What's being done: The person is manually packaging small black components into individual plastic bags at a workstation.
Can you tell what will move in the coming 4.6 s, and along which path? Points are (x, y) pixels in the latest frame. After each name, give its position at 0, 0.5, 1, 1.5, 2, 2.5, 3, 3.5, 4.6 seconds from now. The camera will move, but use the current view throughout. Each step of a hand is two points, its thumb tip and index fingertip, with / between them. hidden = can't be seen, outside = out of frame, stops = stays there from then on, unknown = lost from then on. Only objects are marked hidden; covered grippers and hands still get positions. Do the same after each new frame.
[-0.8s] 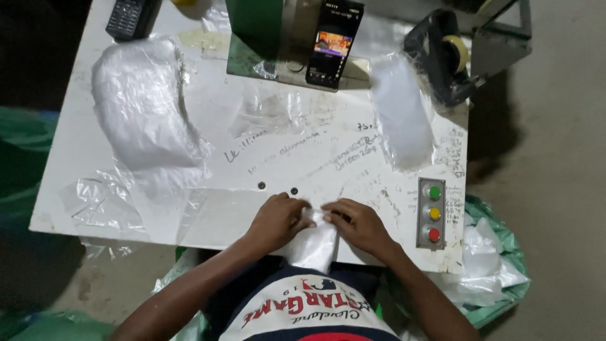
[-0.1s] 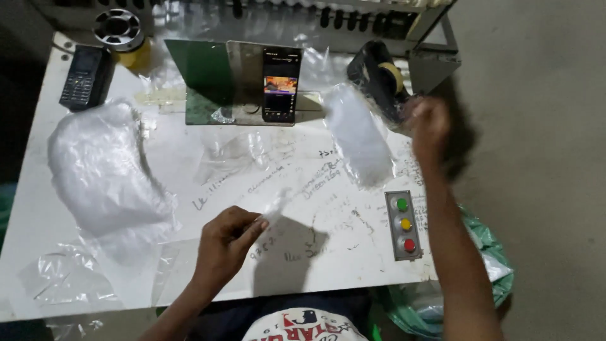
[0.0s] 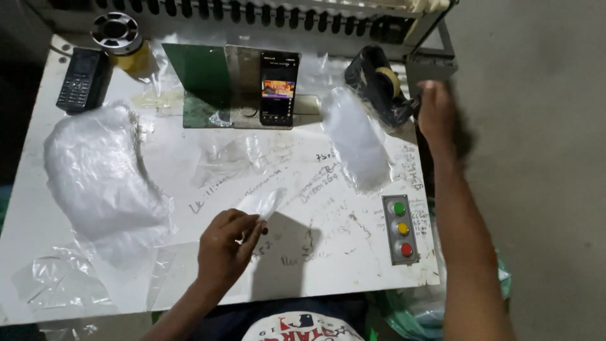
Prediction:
folded white plastic packet: (259, 208) (267, 202) (297, 209) (460, 252) (460, 253) hidden hidden hidden hidden
small stack of white plastic bags: (356, 140) (356, 140) (356, 140) (356, 140) (350, 136) (332, 158) (279, 200) (284, 174) (275, 203)
small clear plastic bag: (237, 159) (237, 159) (237, 159) (243, 156) (254, 256) (262, 217) hidden hidden hidden
flat clear plastic bag: (176, 275) (176, 275) (176, 275) (176, 275) (251, 265) (254, 246) (270, 258) hidden hidden
piece of clear tape: (417, 99) (420, 123) (301, 210) hidden hidden hidden hidden hidden hidden
left hand: (262, 225)/(260, 220) (278, 216)/(278, 216) (290, 214)/(291, 219) (228, 198)/(211, 157) (221, 256)/(227, 245) (239, 195)/(225, 196) (281, 196)/(261, 195) (292, 185)/(285, 186) (263, 204)/(246, 197)
right hand: (428, 85)/(416, 91) (424, 129)/(425, 136) (297, 216)/(302, 208) (449, 282)/(452, 261) (373, 146)/(381, 131) (327, 166)/(341, 148) (286, 202)/(296, 189) (287, 186)/(296, 178) (277, 203)/(277, 196)

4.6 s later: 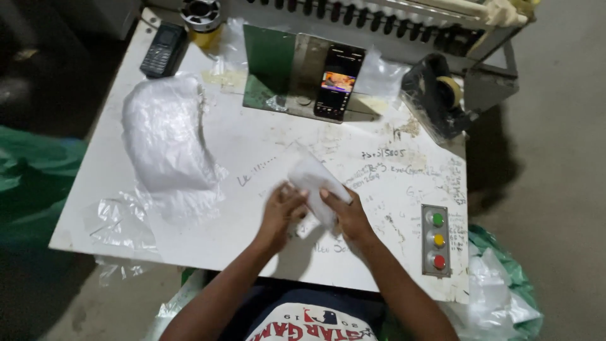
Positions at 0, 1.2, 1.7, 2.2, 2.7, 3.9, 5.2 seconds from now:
small stack of white plastic bags: (318, 188) (348, 222) (359, 223) (344, 232) (361, 215) (308, 194) (322, 258)
crinkled clear plastic pouch: (121, 225) (188, 234) (330, 200) (331, 196) (349, 190) (310, 196) (322, 255)
left hand: (308, 186)/(289, 179) (185, 227)/(183, 219) (294, 191)/(315, 207) (320, 213)/(316, 211) (327, 208)/(340, 203) (333, 220)/(335, 200) (317, 230)/(313, 222)
right hand: (318, 190)/(318, 183) (359, 223)/(361, 212) (356, 238)/(359, 219) (355, 228)/(355, 214) (357, 217)/(352, 203) (339, 199)/(332, 194) (335, 234)/(334, 231)

